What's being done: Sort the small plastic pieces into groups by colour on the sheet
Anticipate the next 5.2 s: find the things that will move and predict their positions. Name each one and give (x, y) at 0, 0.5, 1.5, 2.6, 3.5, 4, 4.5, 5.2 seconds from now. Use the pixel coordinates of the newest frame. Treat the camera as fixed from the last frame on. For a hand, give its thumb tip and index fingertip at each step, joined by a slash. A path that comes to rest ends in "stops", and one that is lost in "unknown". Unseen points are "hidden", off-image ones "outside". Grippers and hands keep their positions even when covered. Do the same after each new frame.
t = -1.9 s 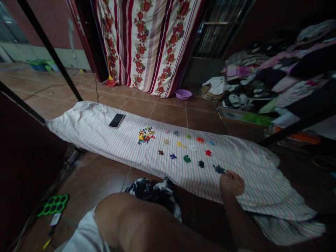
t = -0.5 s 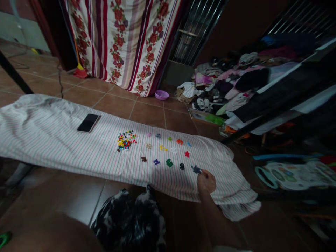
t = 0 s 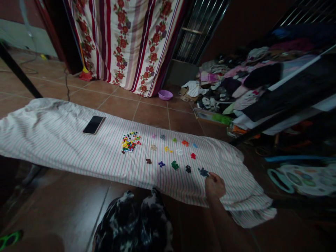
small black plastic piece: hidden hidden (127, 136) (170, 150) (189, 169) (188, 169) (189, 169) hidden
right hand: (209, 177)/(207, 173) (206, 163)/(207, 159) (129, 138)/(126, 139) (172, 152)/(168, 150) (191, 171)/(188, 168) (191, 171)/(188, 167) (192, 171)/(188, 167) (195, 171)/(194, 167)

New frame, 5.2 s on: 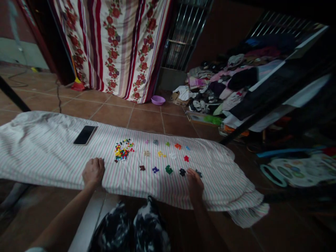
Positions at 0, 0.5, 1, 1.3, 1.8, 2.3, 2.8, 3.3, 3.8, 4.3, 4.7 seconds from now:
small black plastic piece: hidden hidden hidden (132, 137) (131, 138) (136, 141) (173, 162) (185, 174) (186, 174) (186, 174) hidden
left hand: (101, 160)/(99, 164) (104, 161)/(97, 154) stops
right hand: (191, 174)/(189, 171) (157, 152)/(155, 149) (136, 139)/(133, 137) (134, 138)/(131, 137) (132, 139)/(129, 139) (137, 141)/(137, 141) (173, 163)/(172, 162) (188, 177)/(186, 173) stops

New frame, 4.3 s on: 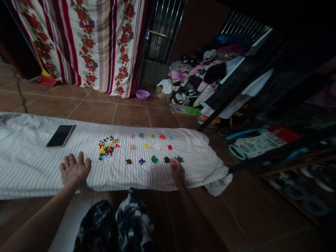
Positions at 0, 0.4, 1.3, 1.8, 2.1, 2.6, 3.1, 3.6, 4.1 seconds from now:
small dark grey plastic piece: hidden hidden hidden hidden hidden (110, 138) (110, 136) (120, 138) (132, 141)
right hand: (172, 164)/(170, 159) (172, 164)/(170, 160) (157, 152)/(155, 150) (122, 143)/(119, 141) (114, 139)/(112, 138) (112, 139)/(110, 139) (112, 137)/(110, 136) (120, 135)/(121, 136) (133, 139)/(133, 140)

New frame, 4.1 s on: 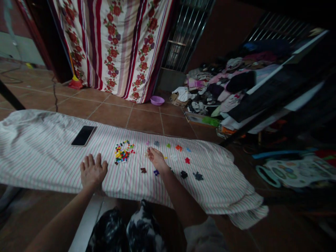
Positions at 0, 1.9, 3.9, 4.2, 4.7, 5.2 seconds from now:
small dark grey plastic piece: (148, 149) (203, 179) hidden hidden hidden hidden
right hand: (149, 147)/(149, 149) (206, 181)/(205, 179) unknown

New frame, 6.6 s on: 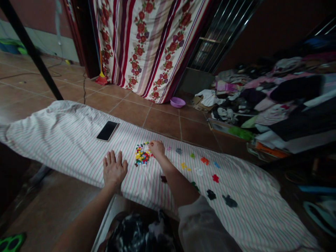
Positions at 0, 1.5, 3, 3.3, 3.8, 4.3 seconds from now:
small grey plastic piece: (149, 145) (188, 169) (226, 191) hidden hidden hidden
right hand: (150, 144)/(149, 146) (191, 170)/(186, 169) (232, 194)/(226, 188) (201, 174)/(195, 170) (156, 159)/(152, 158) (148, 153)/(144, 152)

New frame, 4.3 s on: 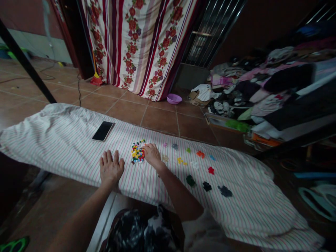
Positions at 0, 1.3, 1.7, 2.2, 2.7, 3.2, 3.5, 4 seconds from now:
small dark plastic piece: hidden hidden hidden hidden hidden (140, 150) (141, 148) (159, 150)
right hand: (145, 150)/(140, 149) (148, 149)/(145, 148) (148, 149)/(144, 148) (142, 149)/(140, 149) (143, 150)/(139, 148) (142, 151)/(139, 150) (143, 149)/(139, 148) (160, 152)/(158, 151)

